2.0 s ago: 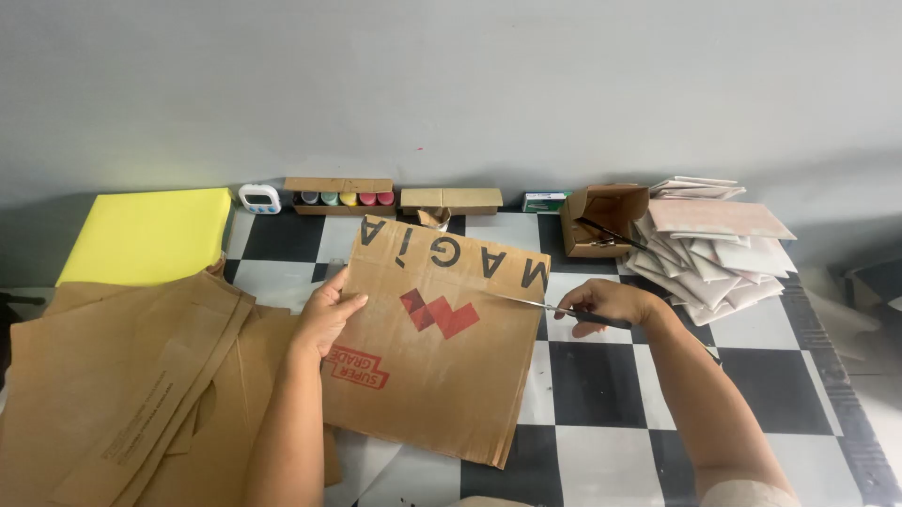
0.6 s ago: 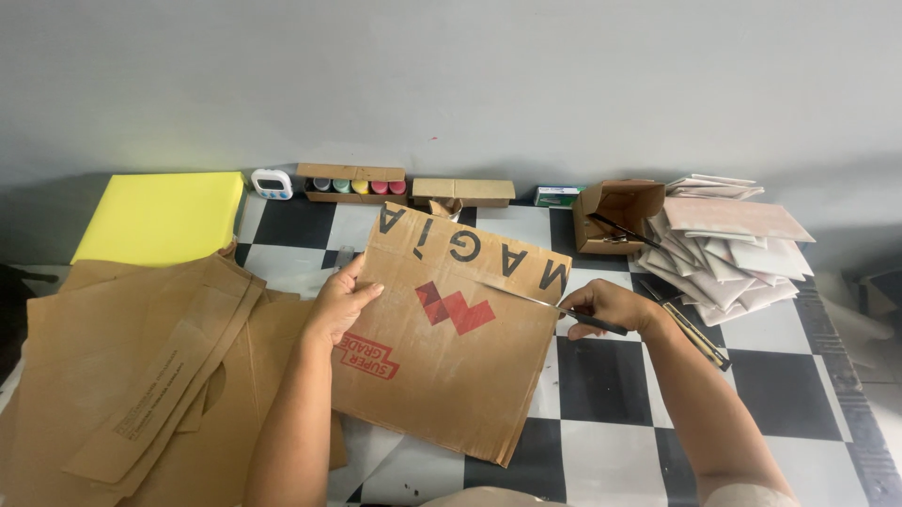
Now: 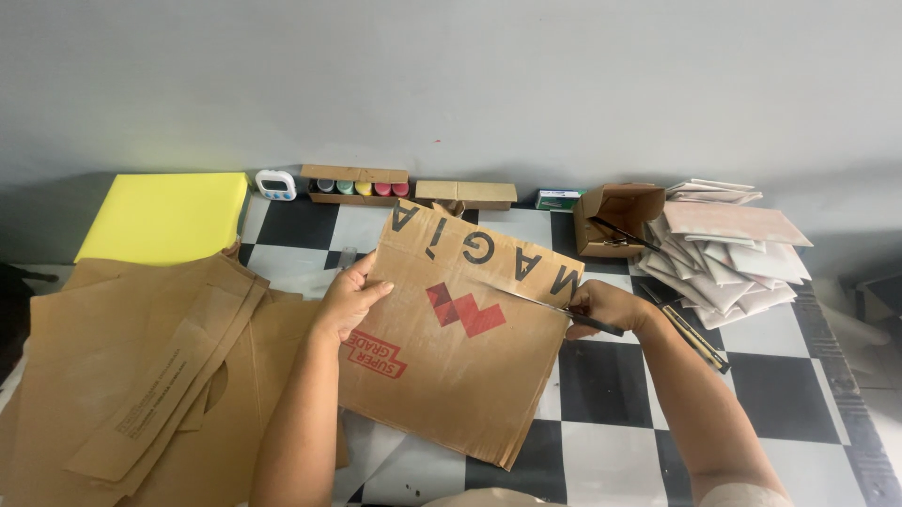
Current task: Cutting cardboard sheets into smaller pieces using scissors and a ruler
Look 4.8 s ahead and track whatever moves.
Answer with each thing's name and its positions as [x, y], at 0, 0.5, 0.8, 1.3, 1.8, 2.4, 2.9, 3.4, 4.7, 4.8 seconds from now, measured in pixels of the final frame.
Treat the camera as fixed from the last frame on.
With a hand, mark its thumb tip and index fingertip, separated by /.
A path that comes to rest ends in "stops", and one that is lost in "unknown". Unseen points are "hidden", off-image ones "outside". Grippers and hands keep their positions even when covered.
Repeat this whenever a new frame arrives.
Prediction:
black-handled scissors: [575, 317] [584, 323] [592, 324] [591, 320] [588, 323] [592, 323] [590, 324] [591, 319] [584, 331] [578, 335]
cardboard sheet with red logo: [451, 346] [451, 347] [460, 351] [462, 350] [459, 347] [461, 348] [462, 351] [463, 344] [404, 238] [396, 242]
left hand: [392, 285]/[387, 245] [388, 289]/[383, 251] [399, 289]/[395, 252] [400, 290]/[395, 249] [396, 287]/[387, 245] [401, 285]/[394, 242] [402, 289]/[395, 248] [461, 240]/[454, 209] [373, 335]/[370, 332] [414, 341]/[401, 329]
right hand: [561, 343]/[575, 332] [562, 345]/[566, 332] [560, 347]/[542, 307] [559, 343]/[543, 303] [550, 340]/[538, 308] [558, 331]/[548, 309] [561, 326]/[553, 310] [561, 313]/[556, 305] [581, 359]/[573, 330] [578, 367]/[568, 338]

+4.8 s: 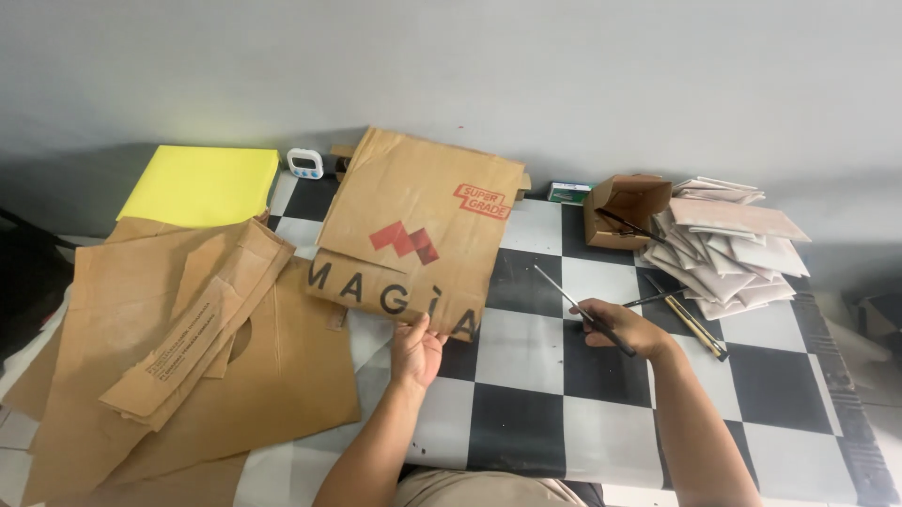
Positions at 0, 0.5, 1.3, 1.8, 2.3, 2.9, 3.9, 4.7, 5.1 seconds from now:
black-handled scissors: [585, 313] [551, 298] [537, 295] [536, 294] [538, 296] [539, 296] [526, 297] stops
cardboard sheet with red logo: [419, 214] [430, 221] [430, 220] [430, 219] [432, 220] [430, 222] [435, 223] [441, 219] [442, 217]
left hand: [429, 307]/[418, 296] [457, 301]/[453, 291] [458, 302]/[454, 293] [457, 302]/[453, 292] [458, 302]/[454, 295] [458, 301]/[452, 296] [467, 307]/[456, 303] stops
right hand: [583, 342]/[575, 316] [554, 319]/[541, 309] [543, 316]/[531, 306] [541, 315]/[529, 304] [541, 316]/[532, 306] [545, 318]/[536, 304] [522, 317]/[514, 306] [517, 320]/[510, 306] [515, 322]/[509, 308]

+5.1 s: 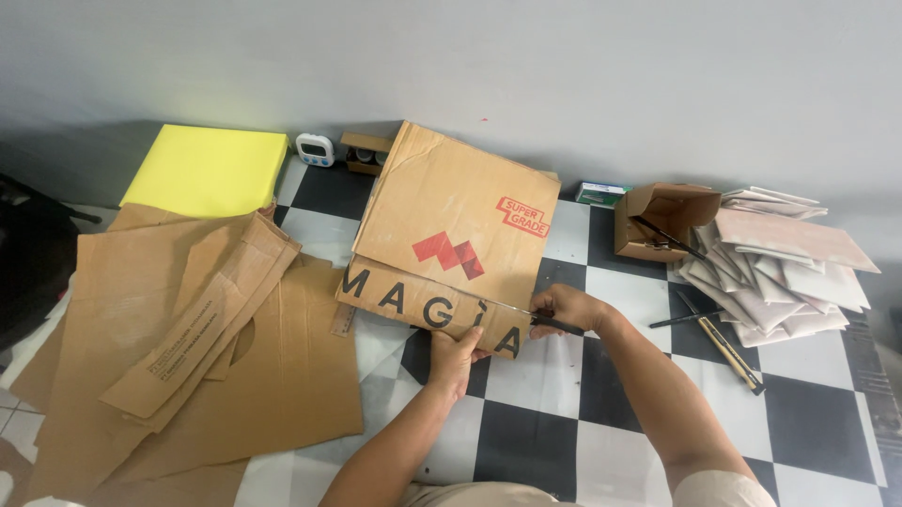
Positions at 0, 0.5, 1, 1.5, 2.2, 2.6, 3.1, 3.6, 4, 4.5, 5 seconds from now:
black-handled scissors: [543, 320] [541, 322] [537, 324] [559, 332] [577, 330] [611, 327] [656, 330] [656, 337] [640, 326] stops
cardboard sheet with red logo: [458, 218] [461, 218] [460, 218] [466, 225] [466, 225] [466, 225] [466, 225] [466, 225] [472, 233] [389, 220] [315, 273]
cardboard strip lettered MAGIA: hidden hidden hidden [398, 313] [493, 286] [497, 281] [536, 323] [526, 340] [526, 340] [526, 340] [537, 343]
left hand: [482, 323]/[463, 314] [485, 326]/[464, 313] [427, 291]/[420, 286] [410, 326]/[397, 316] [490, 288]/[500, 270] [492, 284]/[504, 267] [527, 336]/[526, 294] [398, 231]/[373, 211] [403, 238]/[379, 224] [308, 250]/[299, 236] [509, 371]/[510, 314]
right hand: [530, 340]/[525, 322] [529, 346]/[530, 327] [524, 348]/[529, 332] [566, 358]/[560, 331] [570, 359]/[563, 332] [600, 359]/[612, 324] [645, 361]/[666, 331] [647, 367]/[668, 337] [626, 353]/[646, 321] stops

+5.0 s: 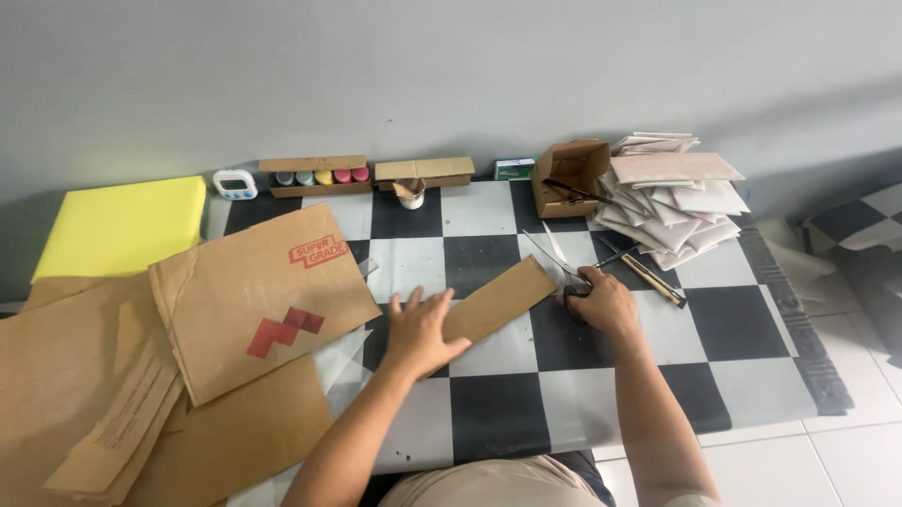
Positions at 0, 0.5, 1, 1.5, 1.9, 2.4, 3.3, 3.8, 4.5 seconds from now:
black-handled scissors: [569, 276] [584, 284] [537, 303] [461, 336] [457, 326] [455, 313] [468, 321] [478, 317] [482, 312]
cardboard strip lettered MAGIA: [482, 311] [477, 300] [445, 256] [449, 256] [443, 259] [444, 260] [440, 263] [448, 260] [459, 270]
left hand: [465, 345]/[453, 292] [462, 336]/[457, 271] [425, 286]/[429, 218] [428, 283]/[433, 214] [426, 285]/[429, 213] [428, 284]/[433, 211] [419, 258]/[420, 261] [428, 255]/[429, 258] [438, 265]/[439, 266]
right hand: [567, 299]/[578, 272] [571, 312]/[591, 285] [536, 308]/[527, 312] [452, 336]/[453, 347] [447, 330]/[449, 343] [443, 314]/[447, 329] [460, 336]/[461, 326] [473, 341]/[474, 324] [474, 339]/[475, 323]

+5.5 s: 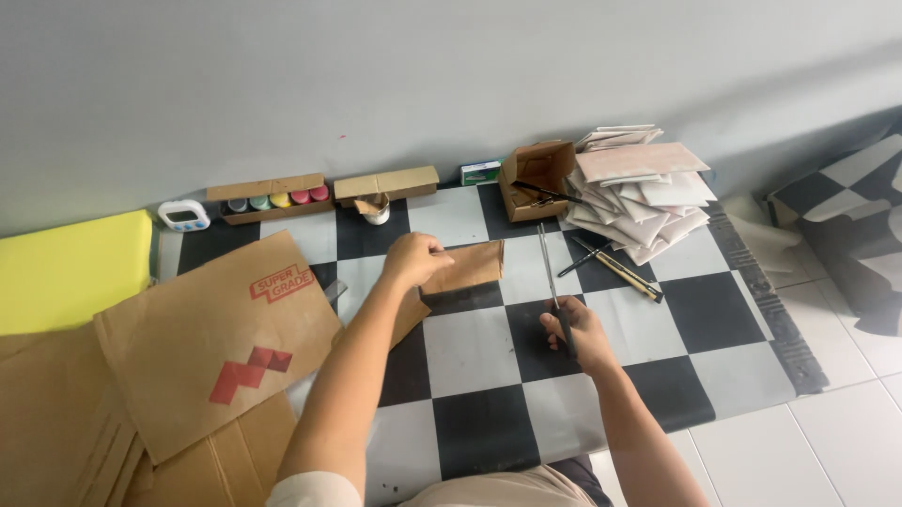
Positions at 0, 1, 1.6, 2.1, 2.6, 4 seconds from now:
black-handled scissors: [555, 300] [505, 307] [483, 316] [457, 283] [484, 286] [497, 258]
cardboard strip lettered MAGIA: [459, 266] [403, 339] [403, 344] [403, 288] [360, 274] [427, 293]
left hand: [457, 259]/[445, 259] [386, 326]/[376, 291] [410, 330]/[395, 325] [395, 298]/[383, 301] [352, 286]/[346, 298] [382, 291]/[384, 287]
right hand: [540, 315]/[546, 308] [492, 333]/[501, 318] [469, 336]/[475, 319] [463, 314]/[467, 278] [468, 304]/[476, 285] [470, 283]/[486, 262]

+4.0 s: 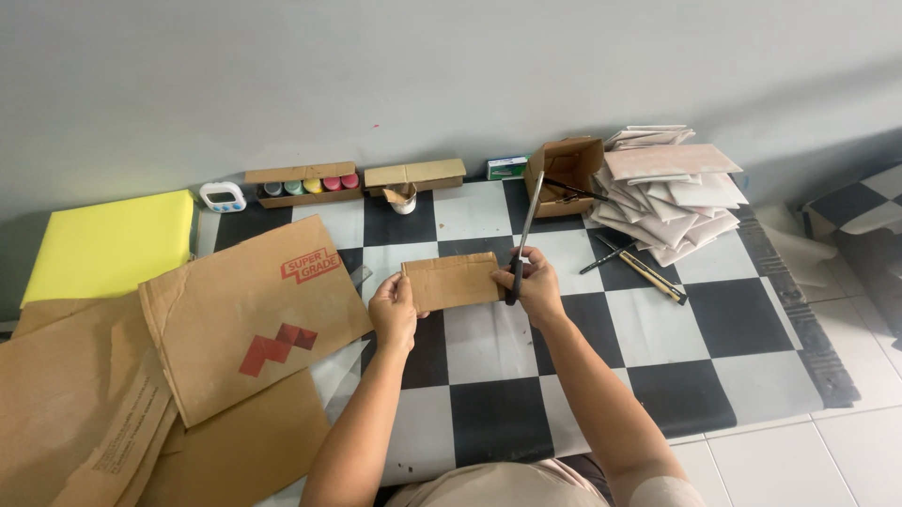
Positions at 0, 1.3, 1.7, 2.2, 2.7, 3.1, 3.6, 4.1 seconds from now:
black-handled scissors: [521, 251] [483, 297] [487, 300] [486, 301] [486, 305] [488, 304] [488, 304] [494, 297]
cardboard strip lettered MAGIA: [451, 282] [416, 262] [418, 264] [419, 264] [427, 277] [434, 274] [437, 274] [443, 264]
left hand: [407, 278]/[409, 275] [375, 267]/[386, 277] [377, 270]/[387, 278] [381, 270]/[372, 264] [440, 299]/[397, 251] [441, 301]/[418, 247] [440, 300]/[423, 239] [448, 292]/[434, 232]
right hand: [493, 274]/[511, 254] [469, 326]/[476, 303] [476, 328]/[480, 307] [477, 324]/[481, 310] [476, 320]/[481, 319] [478, 323]/[483, 321] [479, 323]/[484, 322] [484, 302]/[493, 315]

